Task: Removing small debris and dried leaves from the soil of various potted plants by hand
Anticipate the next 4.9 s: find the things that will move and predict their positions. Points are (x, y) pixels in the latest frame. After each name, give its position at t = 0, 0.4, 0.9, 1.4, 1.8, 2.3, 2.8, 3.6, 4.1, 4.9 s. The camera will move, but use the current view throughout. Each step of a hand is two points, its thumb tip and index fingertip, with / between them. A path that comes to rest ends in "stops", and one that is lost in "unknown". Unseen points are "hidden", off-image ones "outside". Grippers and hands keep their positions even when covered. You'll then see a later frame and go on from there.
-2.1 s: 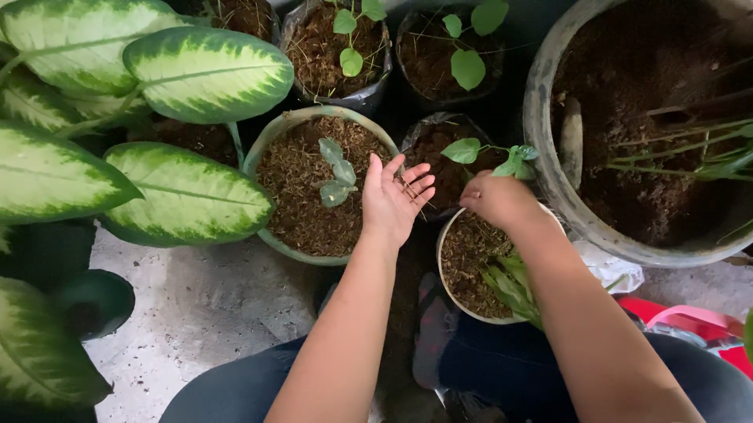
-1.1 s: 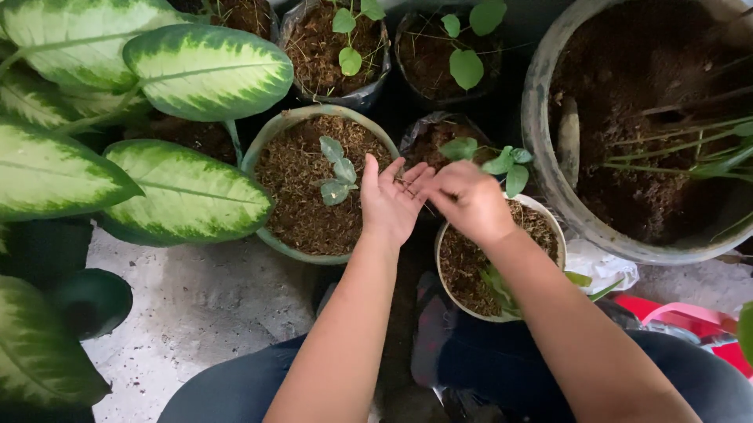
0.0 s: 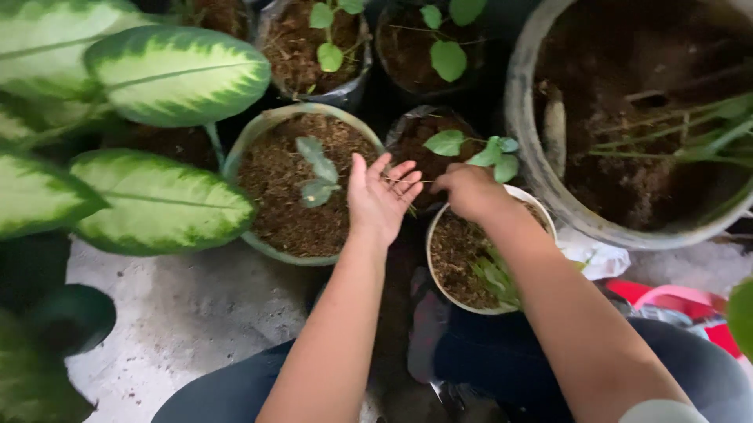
bunch of dried twigs and soil debris: (392, 184) (397, 187) (395, 190) (397, 190) (400, 184) (407, 211) (418, 246) (420, 246) (422, 241) (463, 239)
left hand: (353, 156)/(391, 153) (359, 157)/(394, 156) (358, 157)/(393, 156) (357, 157)/(391, 157) (359, 154)/(406, 154) (360, 175)/(413, 172) (372, 211)/(425, 208) (375, 212)/(427, 208) (377, 211)/(430, 205) (414, 200)/(481, 201)
right hand: (454, 194)/(435, 190) (449, 193)/(446, 190) (452, 193)/(449, 188) (450, 177)/(454, 171) (417, 183)/(411, 173) (455, 270)/(447, 247) (456, 254)/(458, 246) (480, 242)/(478, 233) (491, 239)/(493, 236) (538, 227)/(539, 221)

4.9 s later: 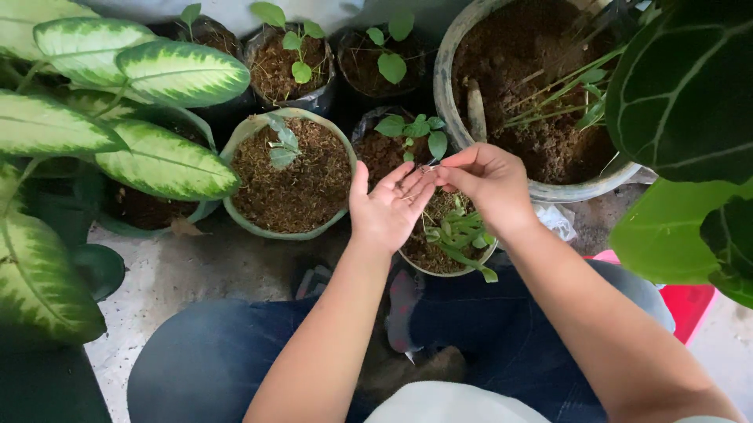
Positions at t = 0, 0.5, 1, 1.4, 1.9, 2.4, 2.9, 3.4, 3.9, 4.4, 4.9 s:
bunch of dried twigs and soil debris: (400, 193) (388, 186) (377, 190) (376, 190) (378, 190) (378, 189) (381, 188) (381, 191) (385, 188) (388, 186) (376, 184)
left hand: (356, 161)/(412, 163) (335, 161)/(392, 156) (334, 166)/(379, 164) (337, 167)/(380, 166) (338, 165)/(382, 164) (339, 165)/(382, 165) (340, 166)/(383, 165) (341, 166)/(384, 164) (346, 164)/(389, 165) (346, 163)/(393, 164) (336, 162)/(381, 161)
right hand: (446, 169)/(447, 165) (445, 169)/(442, 161) (424, 196)/(426, 197) (435, 201)/(431, 200) (442, 202)/(441, 201) (437, 185)/(441, 185) (441, 191)/(443, 189) (443, 189)/(445, 186) (447, 189)/(450, 187) (410, 175)/(411, 171) (446, 185)/(437, 180)

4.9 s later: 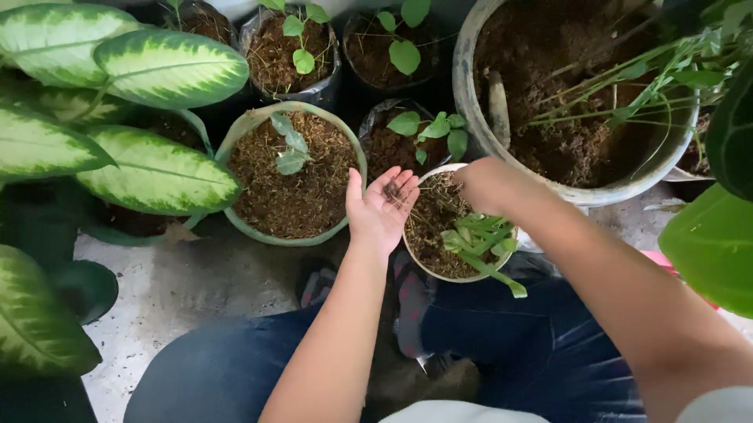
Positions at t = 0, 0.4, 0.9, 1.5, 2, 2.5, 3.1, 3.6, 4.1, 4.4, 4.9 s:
bunch of dried twigs and soil debris: (393, 193) (391, 194) (389, 193) (390, 193) (390, 193) (393, 196) (406, 197) stops
left hand: (350, 169)/(398, 167) (350, 171)/(396, 170) (348, 172)/(394, 170) (348, 171)/(395, 171) (350, 171)/(396, 171) (353, 171)/(398, 172) (366, 168)/(414, 173) (374, 170)/(415, 177) stops
right hand: (468, 194)/(457, 187) (446, 196)/(445, 194) (445, 198)/(447, 191) (458, 192)/(460, 185) (458, 186)/(463, 182) (470, 179)/(476, 173) (477, 196)/(479, 191) (464, 202)/(460, 182) (477, 201)/(456, 193) (471, 197)/(467, 190) (508, 176)/(505, 163)

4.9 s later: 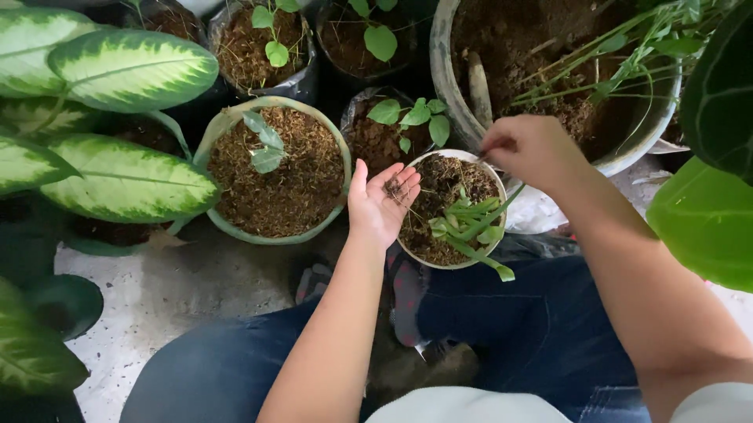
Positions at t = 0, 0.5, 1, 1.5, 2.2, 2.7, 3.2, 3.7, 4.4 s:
left hand: (356, 161)/(401, 164) (355, 159)/(403, 162) (356, 159)/(407, 160) (354, 160)/(400, 158) (354, 165)/(387, 172) (354, 165)/(388, 172) (353, 163)/(388, 170) (356, 164)/(391, 170) (368, 159)/(407, 167)
right hand: (489, 156)/(485, 143) (483, 161)/(477, 151) (452, 157)/(453, 148) (432, 202)/(422, 178) (442, 188)/(428, 169) (432, 178)/(433, 172) (443, 182)/(438, 170) (461, 186)/(464, 181) (448, 186)/(440, 177)

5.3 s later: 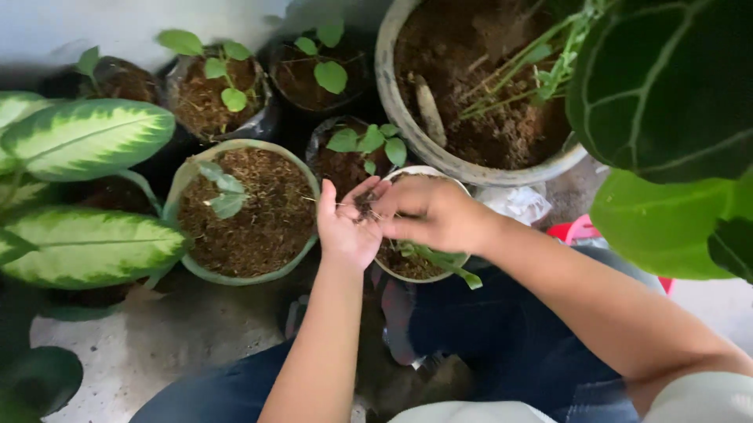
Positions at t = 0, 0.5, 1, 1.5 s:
bunch of dried twigs and soil debris: (365, 206) (374, 208) stops
left hand: (323, 181)/(373, 180) (332, 182)/(381, 183) (337, 173)/(390, 176) (335, 177)/(382, 182)
right hand: (394, 238)/(381, 215) (472, 124)/(398, 173) (464, 153)/(396, 180) (396, 243)/(387, 177)

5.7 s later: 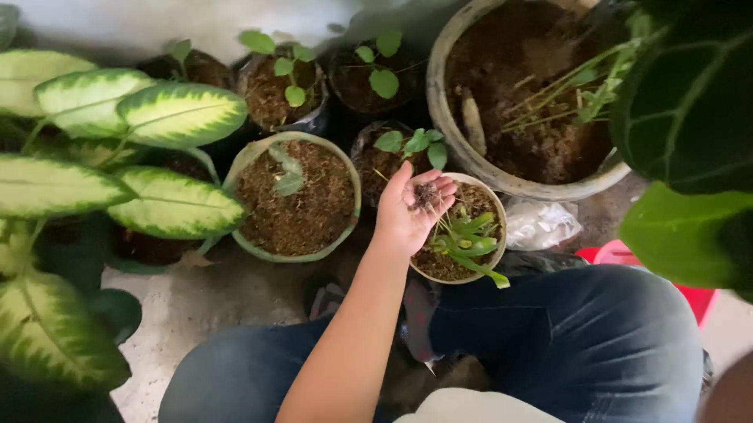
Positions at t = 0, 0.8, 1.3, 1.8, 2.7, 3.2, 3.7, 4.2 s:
bunch of dried twigs and soil debris: (426, 196) (406, 208) (416, 209) (413, 207) (418, 204) (422, 199) (417, 181) (412, 189)
left hand: (404, 165)/(439, 173) (390, 180)/(416, 188) (401, 183)/(427, 188) (397, 180)/(423, 185) (396, 175)/(427, 181) (397, 174)/(432, 179) (434, 177)/(447, 172) (396, 189)/(403, 153)
right hand: (506, 281)/(449, 197) (461, 205)/(455, 195) (463, 206)/(473, 195) (456, 206)/(459, 202) (457, 190)/(459, 181) (462, 190)/(465, 186) (454, 216)/(447, 185) (412, 257)/(426, 166)

